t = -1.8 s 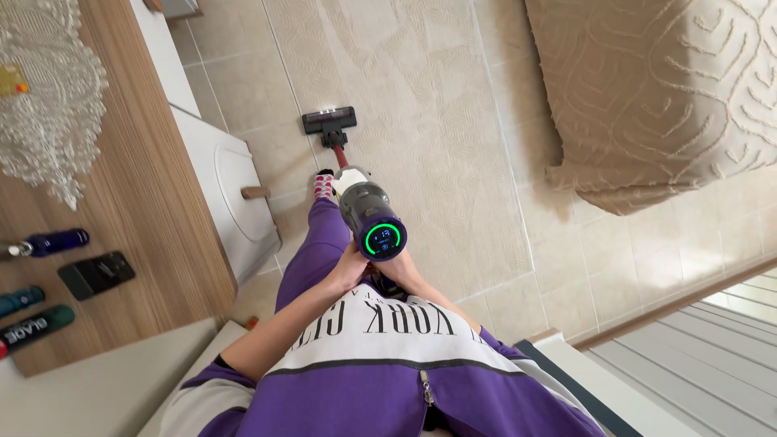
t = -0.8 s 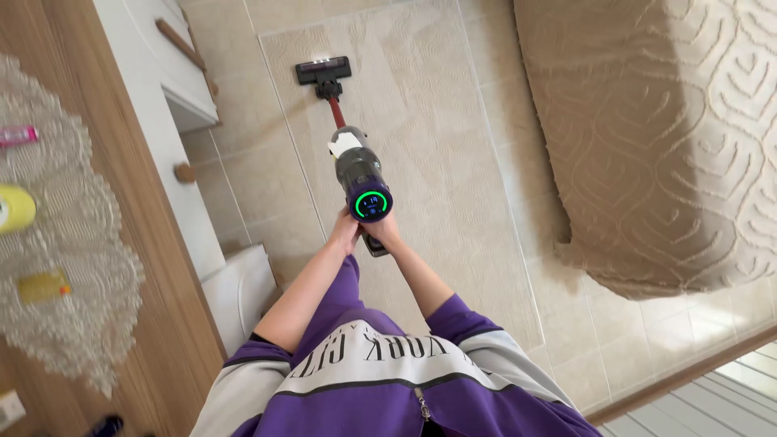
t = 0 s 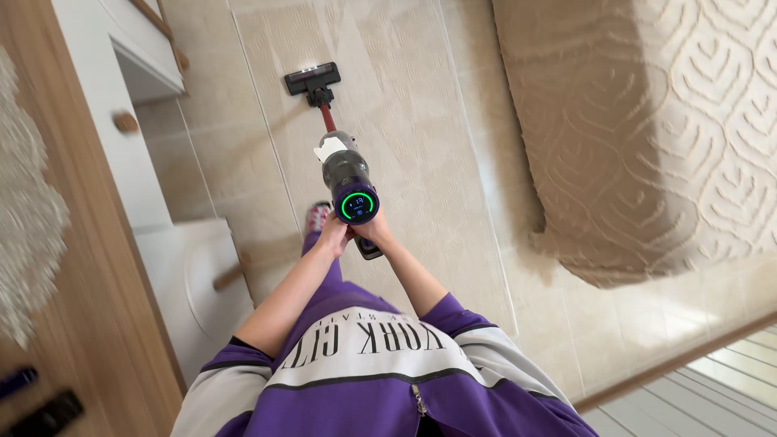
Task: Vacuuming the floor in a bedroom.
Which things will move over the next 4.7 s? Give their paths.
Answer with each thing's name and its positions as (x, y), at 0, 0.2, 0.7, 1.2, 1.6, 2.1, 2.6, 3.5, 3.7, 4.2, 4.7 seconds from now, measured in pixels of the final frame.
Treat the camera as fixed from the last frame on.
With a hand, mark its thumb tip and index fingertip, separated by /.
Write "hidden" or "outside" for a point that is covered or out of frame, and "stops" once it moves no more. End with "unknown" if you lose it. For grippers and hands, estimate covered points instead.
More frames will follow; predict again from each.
cordless stick vacuum cleaner: (344, 168) (361, 196) (371, 210) (364, 167) (342, 110) (351, 154) (375, 235) (363, 158) (350, 120) (353, 157) (385, 234)
left hand: (353, 209)/(357, 206) (371, 237)/(375, 233) (380, 254)/(381, 247) (373, 213)/(376, 207) (349, 154)/(354, 150) (360, 196)/(364, 192) (384, 278)/(388, 272) (373, 203)/(377, 200) (357, 162)/(363, 160) (360, 196)/(365, 195) (392, 277)/(395, 271)
right hand: (340, 215)/(353, 190) (356, 246)/(363, 225) (367, 256)/(367, 244) (361, 214)/(363, 203) (337, 154)/(346, 137) (346, 198)/(352, 179) (372, 282)/(373, 266) (363, 205)/(367, 191) (346, 162)/(352, 148) (346, 202)/(357, 180) (381, 287)/(390, 265)

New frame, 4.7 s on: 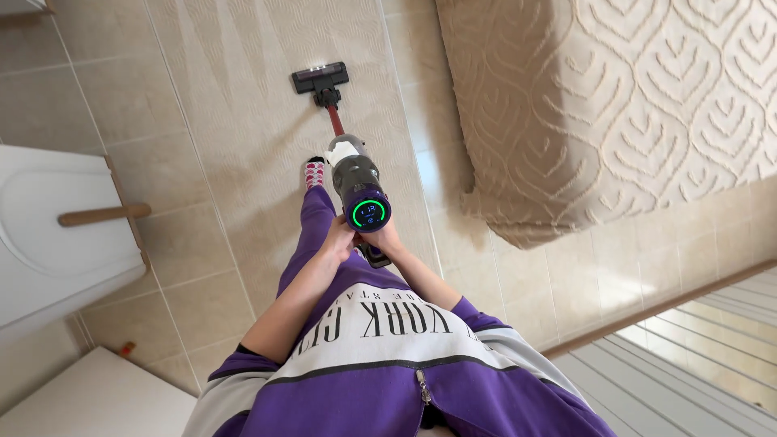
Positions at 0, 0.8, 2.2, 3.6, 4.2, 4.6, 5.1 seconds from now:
cordless stick vacuum cleaner: (353, 174) (365, 127) (372, 160) (355, 84) (357, 129) (371, 171) (396, 226)
left hand: (362, 220)/(365, 216) (374, 173)/(377, 171) (379, 202)/(384, 199) (359, 134)/(363, 131) (361, 168)/(365, 166) (376, 211)/(381, 209) (401, 268)/(404, 267)
right hand: (350, 224)/(359, 202) (364, 178)/(366, 166) (367, 205)/(375, 187) (349, 128)/(354, 120) (351, 167)/(363, 149) (368, 211)/(372, 199) (392, 269)/(396, 260)

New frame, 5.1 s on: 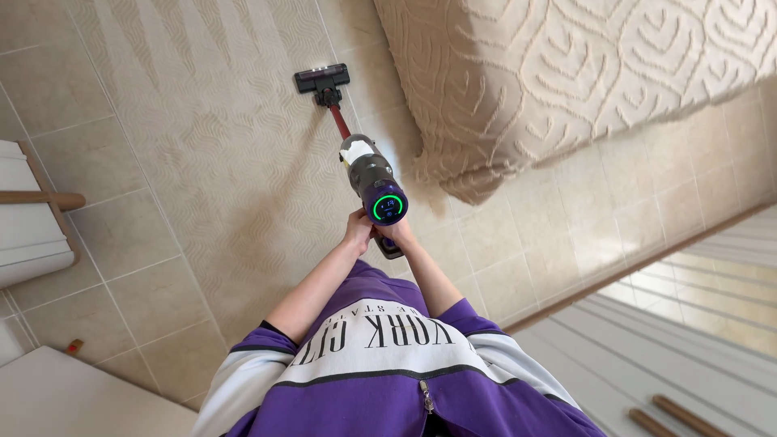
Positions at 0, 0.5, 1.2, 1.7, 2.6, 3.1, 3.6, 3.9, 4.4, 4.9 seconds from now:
cordless stick vacuum cleaner: (369, 171) (381, 196) (398, 290) (391, 288) (344, 180) (347, 191) (369, 279) (379, 332) (383, 315) (350, 244)
left hand: (379, 213)/(382, 212) (388, 240)/(391, 241) (409, 329)/(414, 327) (413, 328)/(414, 323) (359, 219)/(362, 217) (358, 233)/(361, 232) (382, 320)/(382, 313) (396, 370)/(395, 364) (403, 351)/(402, 342) (368, 279)/(368, 273)
right hand: (369, 214)/(373, 206) (378, 241)/(384, 230) (399, 340)/(405, 316) (405, 339)/(406, 318) (348, 227)/(350, 207) (349, 239)/(352, 231) (375, 328)/(374, 316) (385, 380)/(382, 365) (391, 361)/(390, 347) (357, 293)/(357, 271)

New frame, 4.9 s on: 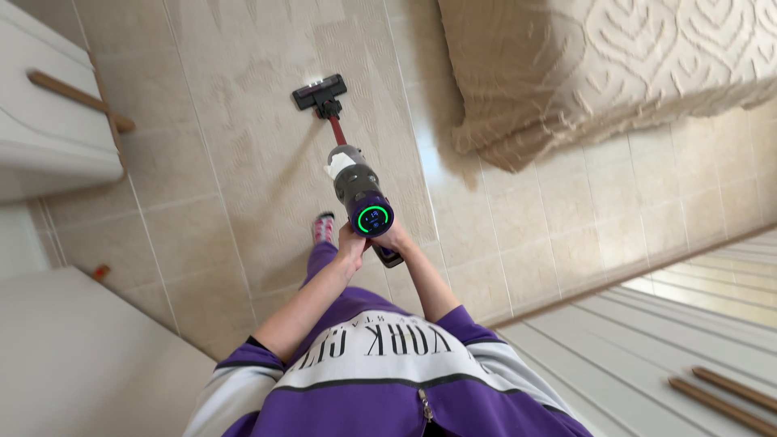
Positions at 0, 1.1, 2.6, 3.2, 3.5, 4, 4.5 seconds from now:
cordless stick vacuum cleaner: (354, 182) (347, 204) (327, 168) (325, 171) (331, 236) (343, 343) (336, 284)
left hand: (369, 221)/(370, 216) (358, 243)/(358, 237) (338, 210)/(340, 206) (334, 216)/(335, 209) (338, 274)/(340, 269) (354, 375)/(357, 375) (350, 316)/(353, 317)
right hand: (357, 230)/(360, 209) (347, 250)/(347, 242) (328, 214)/(332, 201) (323, 215)/(326, 211) (329, 282)/(333, 275) (340, 391)/(343, 376) (339, 331)/(343, 315)

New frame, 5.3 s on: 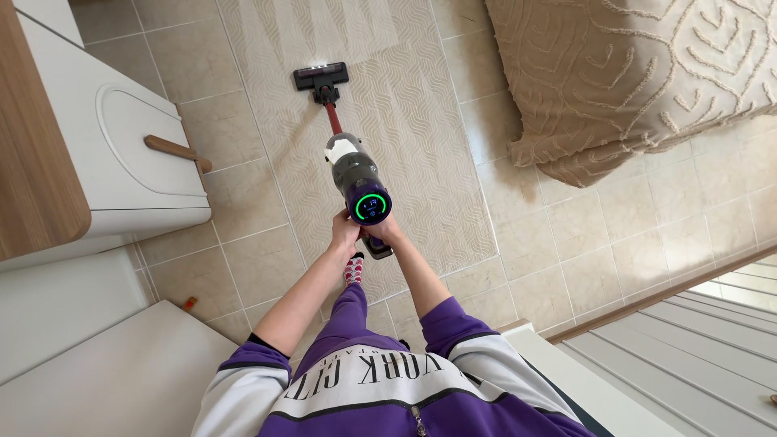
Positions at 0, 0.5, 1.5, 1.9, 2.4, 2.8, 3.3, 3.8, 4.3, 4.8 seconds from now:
cordless stick vacuum cleaner: (353, 170) (360, 224) (379, 326) (357, 252) (334, 200) (335, 249) (348, 367) (353, 353) (334, 257) (323, 222)
left hand: (363, 213)/(364, 209) (368, 264)/(370, 260) (396, 362)/(397, 358) (374, 289)/(374, 285) (347, 242)/(349, 237) (346, 288)/(348, 284) (361, 398)/(365, 397) (369, 384)/(371, 382) (349, 293)/(352, 288) (335, 262)/(339, 260)
right hand: (352, 215)/(355, 208) (359, 270)/(361, 263) (386, 374)/(386, 359) (363, 300)/(365, 283) (336, 250)/(344, 226) (334, 299)/(337, 282) (349, 417)/(350, 402) (357, 409)/(356, 390) (334, 306)/(336, 286) (324, 271)/(331, 252)

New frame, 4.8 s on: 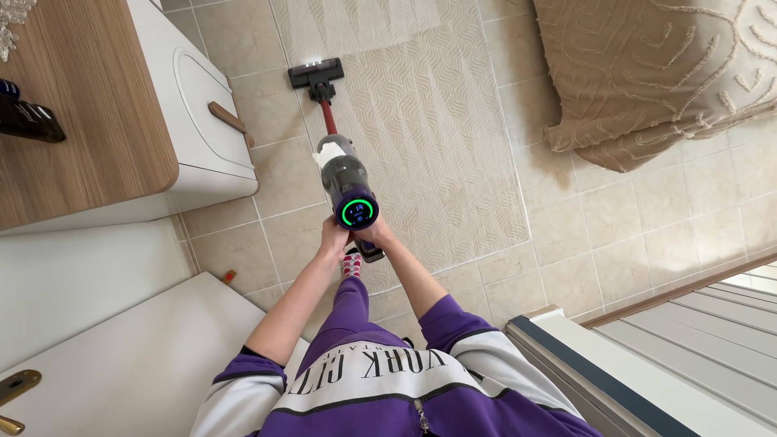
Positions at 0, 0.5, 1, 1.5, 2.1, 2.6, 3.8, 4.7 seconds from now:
cordless stick vacuum cleaner: (342, 175) (340, 285) (362, 408) outside (373, 372) (375, 357) (388, 325) (426, 409)
left hand: (352, 216)/(356, 215) (347, 323)/(351, 323) outside/(373, 436) outside (381, 407)/(385, 392) (381, 381)/(387, 366) (393, 359)/(399, 351) outside/(436, 435)
right hand: (342, 222)/(349, 205) (338, 340)/(341, 322) outside outside (368, 429)/(369, 415) (374, 410)/(384, 387) (384, 366)/(388, 351) outside

